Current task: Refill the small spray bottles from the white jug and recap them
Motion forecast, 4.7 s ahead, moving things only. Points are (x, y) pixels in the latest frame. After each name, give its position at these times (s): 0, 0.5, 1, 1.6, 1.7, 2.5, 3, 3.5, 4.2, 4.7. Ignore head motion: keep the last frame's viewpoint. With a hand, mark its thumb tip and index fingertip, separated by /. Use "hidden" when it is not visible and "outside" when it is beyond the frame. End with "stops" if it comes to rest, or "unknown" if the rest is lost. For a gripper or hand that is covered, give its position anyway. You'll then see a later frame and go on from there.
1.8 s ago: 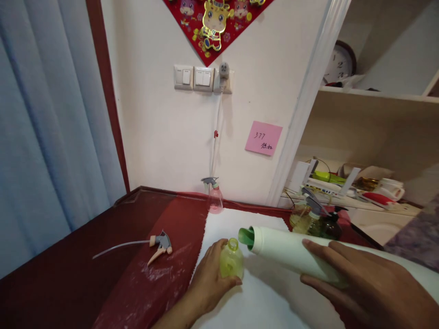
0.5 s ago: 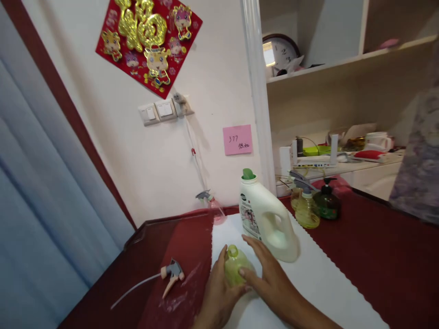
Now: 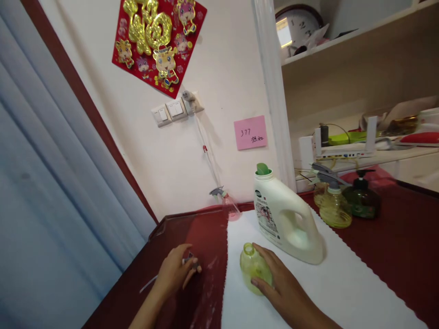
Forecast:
grey and peach spray head: (189, 261) (190, 252) (205, 203) (239, 233) (238, 233) (239, 237) (244, 237) (248, 239) stops
left hand: (195, 258)/(196, 245) (195, 255)/(190, 238) (206, 208)/(203, 203) (242, 242)/(234, 223) (244, 245)/(235, 225) (240, 248)/(232, 222) (235, 257)/(244, 246) (261, 275)/(249, 244) (259, 276)/(248, 245) (262, 254)/(251, 240)
right hand: (257, 277)/(253, 246) (257, 277)/(253, 246) (257, 277)/(252, 245) (257, 278)/(251, 244) (256, 278)/(251, 245) (248, 240)/(228, 228) (251, 239)/(249, 243) (250, 243)/(250, 250) stops

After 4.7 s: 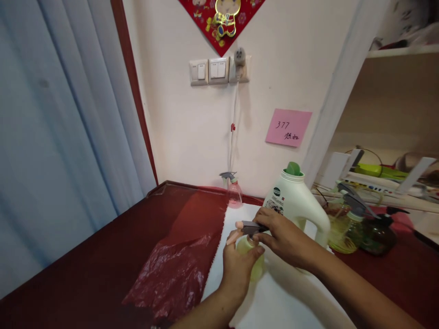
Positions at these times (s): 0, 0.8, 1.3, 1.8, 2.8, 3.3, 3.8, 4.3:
left hand: (267, 246)/(257, 230) (266, 237)/(257, 231) (261, 240)/(260, 233) (264, 237)/(257, 224) (260, 235)/(258, 228) (269, 238)/(258, 225) (261, 235)/(257, 223) (259, 232)/(257, 224)

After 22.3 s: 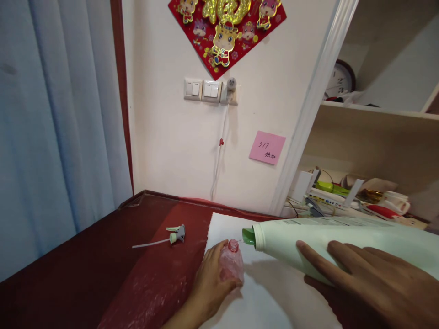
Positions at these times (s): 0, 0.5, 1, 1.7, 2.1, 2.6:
white jug with green spout: hidden hidden (338, 246) (329, 263) (294, 239) (273, 225)
left hand: (232, 284)/(226, 243) (232, 283)/(226, 243) (232, 283)/(227, 243) (233, 280)/(227, 242) (230, 274)/(227, 242) (229, 270)/(220, 239)

